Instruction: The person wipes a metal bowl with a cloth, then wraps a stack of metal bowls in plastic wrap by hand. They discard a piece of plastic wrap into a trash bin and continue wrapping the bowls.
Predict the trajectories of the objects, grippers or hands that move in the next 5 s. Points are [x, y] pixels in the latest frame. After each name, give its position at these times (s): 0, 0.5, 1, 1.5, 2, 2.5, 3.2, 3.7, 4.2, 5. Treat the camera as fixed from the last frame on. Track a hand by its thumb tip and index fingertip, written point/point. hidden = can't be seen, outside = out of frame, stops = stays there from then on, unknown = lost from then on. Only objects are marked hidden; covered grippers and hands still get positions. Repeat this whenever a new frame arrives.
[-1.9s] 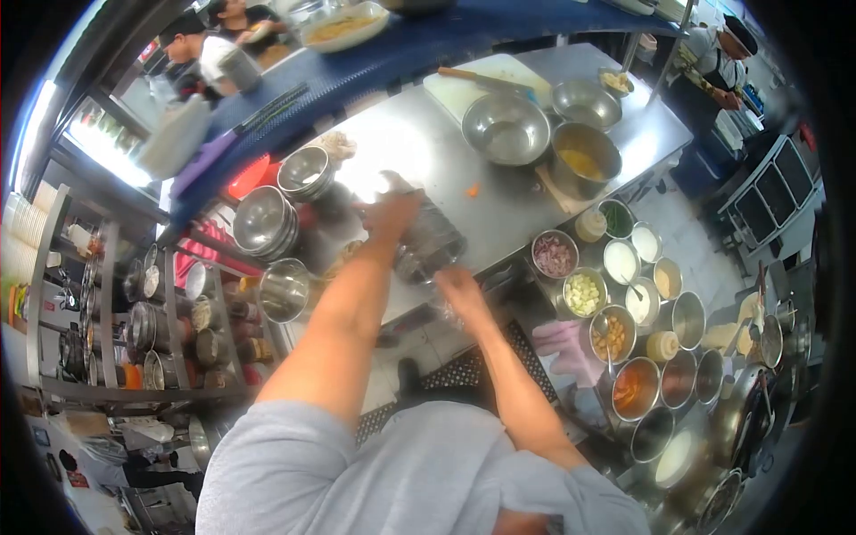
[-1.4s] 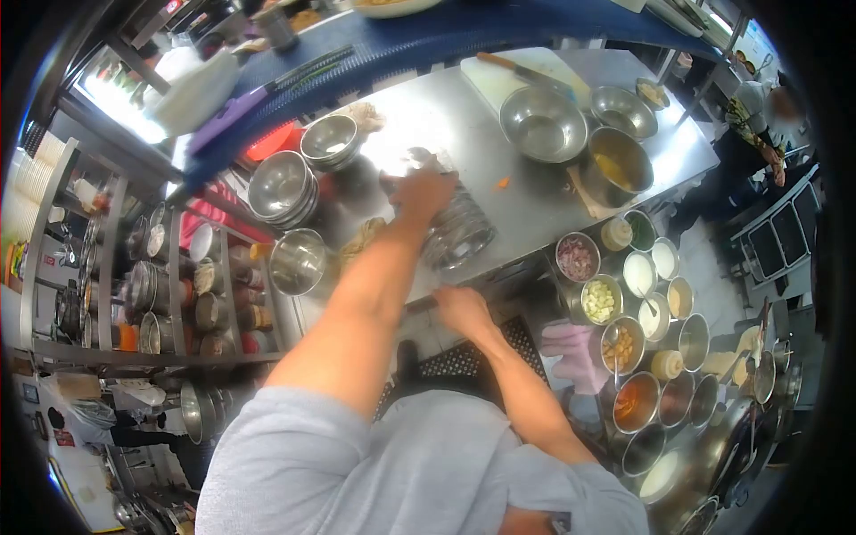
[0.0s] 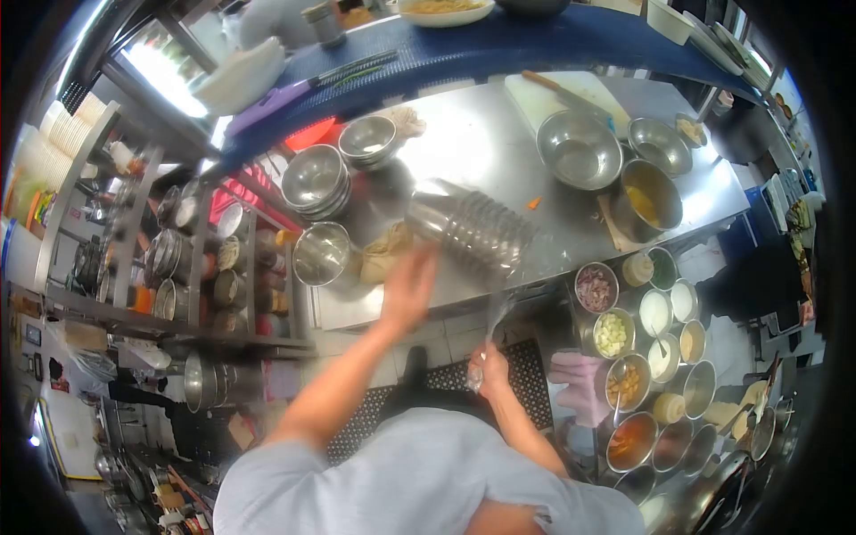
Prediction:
stack of metal bowls in plastic: [471, 225] [455, 245] [458, 236] [458, 236] [458, 236] [458, 236] [463, 250] [500, 224] [497, 211] [466, 198]
deep steel bowl: hidden hidden hidden hidden hidden hidden hidden hidden [509, 276] [489, 327]
strip of clear plastic wrap: [492, 328] [514, 347] [432, 327] [374, 311] [334, 298] hidden hidden hidden hidden hidden
left hand: [439, 267]/[434, 248] [467, 280]/[475, 222] [416, 327]/[412, 296] [324, 339]/[344, 341] [321, 297]/[326, 300] [314, 334]/[323, 332] [465, 243]/[473, 227] [517, 234]/[501, 205] [516, 222]/[508, 193] [439, 299]/[452, 301]
right hand: [489, 332]/[480, 348] [516, 381]/[506, 383] [435, 459]/[437, 459] [320, 373]/[329, 345] [376, 397]/[396, 397] [420, 359]/[425, 363] [514, 273]/[480, 260] [531, 244]/[499, 223] [478, 287]/[475, 289] [436, 369]/[451, 344]

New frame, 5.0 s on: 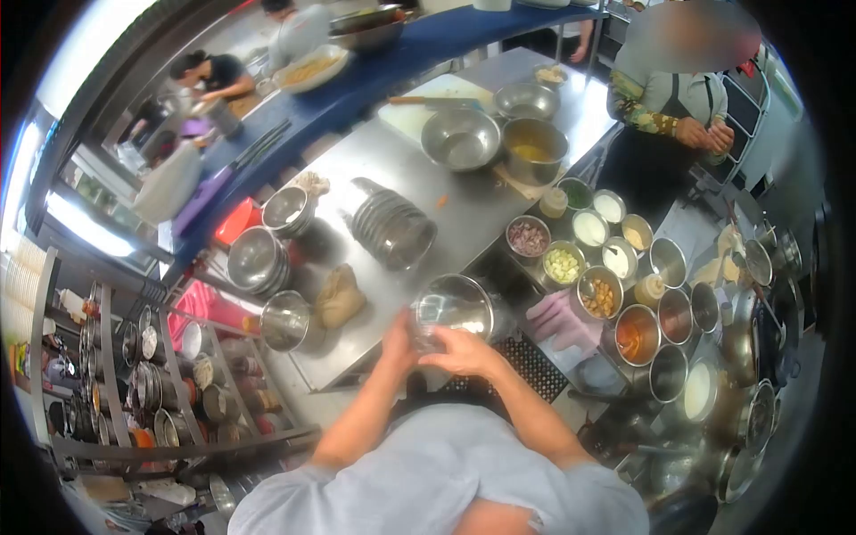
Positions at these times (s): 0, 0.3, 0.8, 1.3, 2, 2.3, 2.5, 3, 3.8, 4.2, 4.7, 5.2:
deep steel bowl: [455, 309] [415, 335] [290, 312] [283, 320] stops
piece of clear plastic wrap: [423, 332] [376, 325] hidden hidden [325, 355] hidden hidden hidden hidden hidden hidden hidden
scrap of clear plastic wrap: hidden hidden hidden hidden hidden hidden hidden [445, 246] [408, 383] [318, 376] hidden hidden
left hand: [402, 308]/[414, 306] [356, 315]/[365, 313] [377, 435]/[371, 430] [377, 466]/[372, 460] [324, 359]/[322, 362] [328, 359]/[328, 362] [326, 350]/[328, 349] [310, 399]/[310, 398] [393, 385]/[399, 379] [320, 380]/[317, 384] [300, 395]/[314, 397] [402, 188]/[376, 176]
right hand: [427, 356]/[428, 332] [415, 374]/[417, 356] [326, 358]/[305, 354] [305, 346]/[296, 343] [405, 343]/[412, 341] [407, 297]/[415, 294] [425, 269]/[430, 256] [421, 234]/[418, 220] [416, 377]/[410, 367] [403, 284]/[406, 279] [436, 241]/[435, 232] [413, 221]/[403, 217]

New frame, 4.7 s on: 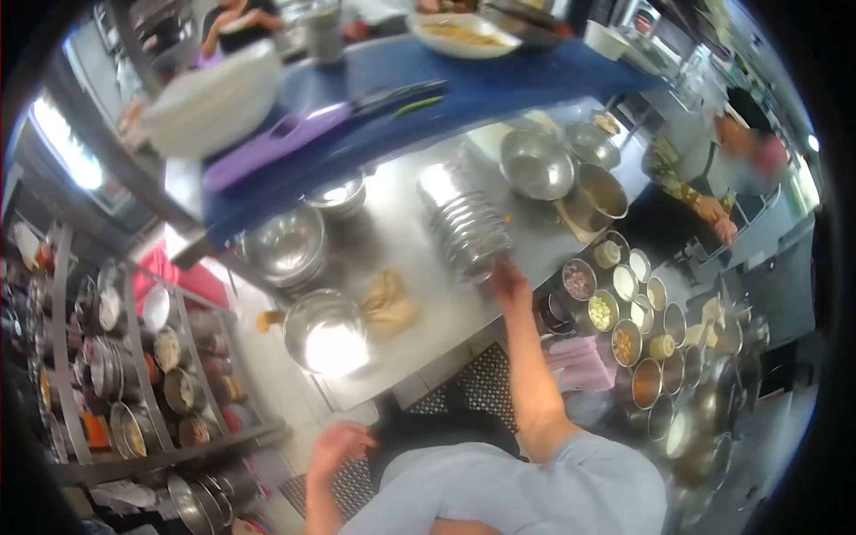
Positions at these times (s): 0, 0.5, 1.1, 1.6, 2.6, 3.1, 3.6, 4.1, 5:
stack of metal bowls in plastic: [464, 221] [476, 226] [494, 227] [476, 217] [476, 224] [470, 215] [443, 211] [446, 206] [459, 206]
deep steel bowl: hidden hidden [508, 251] [532, 326] [521, 276] [519, 257] stops
piece of clear plastic wrap: hidden hidden hidden hidden [443, 458] [411, 489] [392, 492] [376, 476] [306, 411]
left hand: [347, 428]/[360, 429] [497, 205]/[466, 181] [506, 209]/[470, 185] [493, 211]/[451, 192] [448, 475]/[433, 472] [411, 495]/[398, 491] [382, 479]/[376, 477] [382, 488]/[374, 481] [303, 412]/[301, 407]
right hand: [507, 267]/[503, 257] [491, 241]/[479, 233] [508, 255]/[496, 257] [550, 336]/[541, 333] [526, 319]/[521, 312] [453, 218]/[445, 199] [447, 229]/[445, 215] [436, 215]/[428, 198] [318, 436]/[313, 418]

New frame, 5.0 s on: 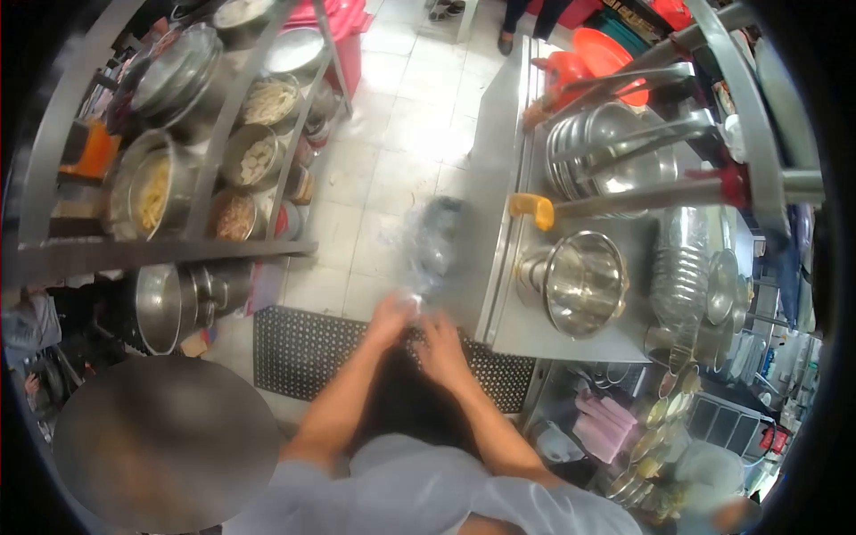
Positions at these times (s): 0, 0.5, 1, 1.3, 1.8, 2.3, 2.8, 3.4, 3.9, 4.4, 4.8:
stack of metal bowls in plastic: [681, 267] [681, 267] [681, 267] [681, 267] [681, 267] [689, 270] [689, 282] [695, 282] [702, 304] [691, 303] [690, 312]
deep steel bowl: [666, 345] [666, 345] [661, 363] [672, 346] [595, 298] stops
left hand: [414, 300]/[410, 289] [454, 260]/[455, 258] [442, 231]/[443, 224] [477, 258]/[479, 238] [581, 304]/[561, 260] [724, 309]/[731, 293] [715, 282]/[719, 263] [717, 290]/[713, 262] [715, 316]/[715, 286] stops
right hand: [423, 345]/[431, 320] [533, 428]/[544, 421] [653, 384]/[659, 382] [650, 414]/[656, 404] [632, 367]/[638, 348] [701, 296]/[700, 285] [682, 335]/[678, 326] [718, 313]/[715, 282] [718, 342]/[715, 315] [706, 321]/[703, 298] [705, 336]/[699, 318]

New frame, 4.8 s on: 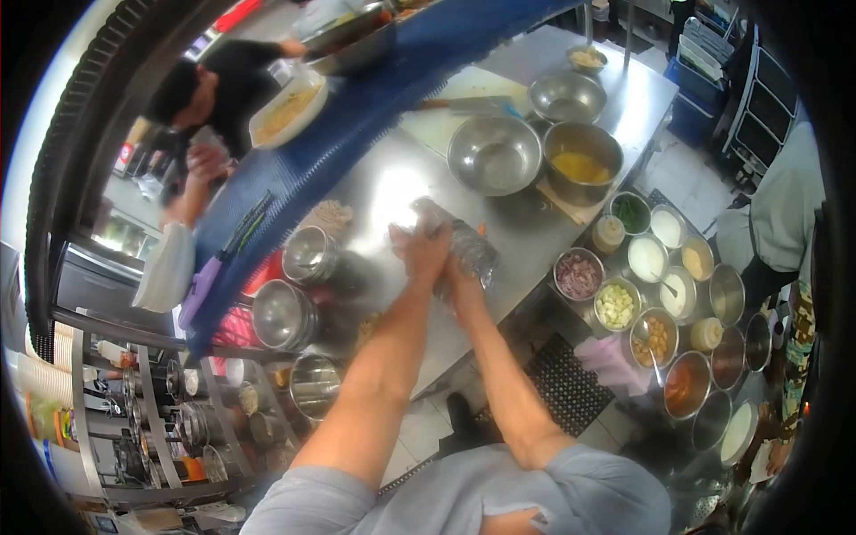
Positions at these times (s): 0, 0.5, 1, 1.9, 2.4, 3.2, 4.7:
stack of metal bowls in plastic: [455, 247] [444, 261] [444, 257] [450, 273] [439, 255] [455, 288] [453, 325]
left hand: [449, 223]/[425, 210] [451, 229]/[436, 221] [440, 243]/[439, 240] [445, 248]/[445, 243] [450, 254]/[438, 240] [457, 260]/[443, 243] [451, 289]/[441, 274]
right hand: [454, 255]/[443, 251] [441, 288]/[436, 276] [439, 288]/[434, 272] [481, 281]/[465, 278] [464, 253]/[436, 248] [468, 302]/[456, 298] [448, 363]/[446, 357]

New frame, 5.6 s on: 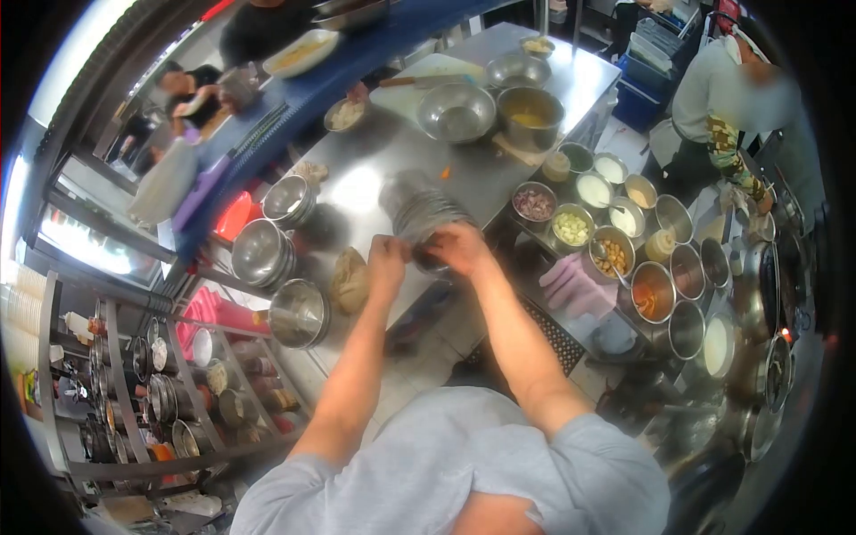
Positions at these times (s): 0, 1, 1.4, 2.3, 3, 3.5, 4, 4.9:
stack of metal bowls in plastic: [428, 218] [418, 219] [410, 217] [403, 216] [390, 211] [390, 211] [390, 211] hidden
deep steel bowl: hidden hidden [451, 239] [497, 250] [444, 291] [330, 289] [317, 292] [424, 269]
piece of clear plastic wrap: hidden hidden hidden hidden [414, 298] [440, 405] [394, 431] [363, 350]
left hand: [395, 238]/[398, 242] [434, 218]/[432, 204] [426, 212]/[424, 199] [409, 211]/[399, 194] [379, 273]/[377, 278] [450, 411]/[449, 413] [387, 441]/[394, 439] [373, 355]/[371, 350]
right hand: [441, 228]/[433, 222] [418, 251]/[413, 239] [438, 267]/[434, 259] [501, 250]/[494, 240] [458, 267]/[455, 272] [320, 280]/[325, 286] [302, 341]/[300, 333] [441, 220]/[449, 213]

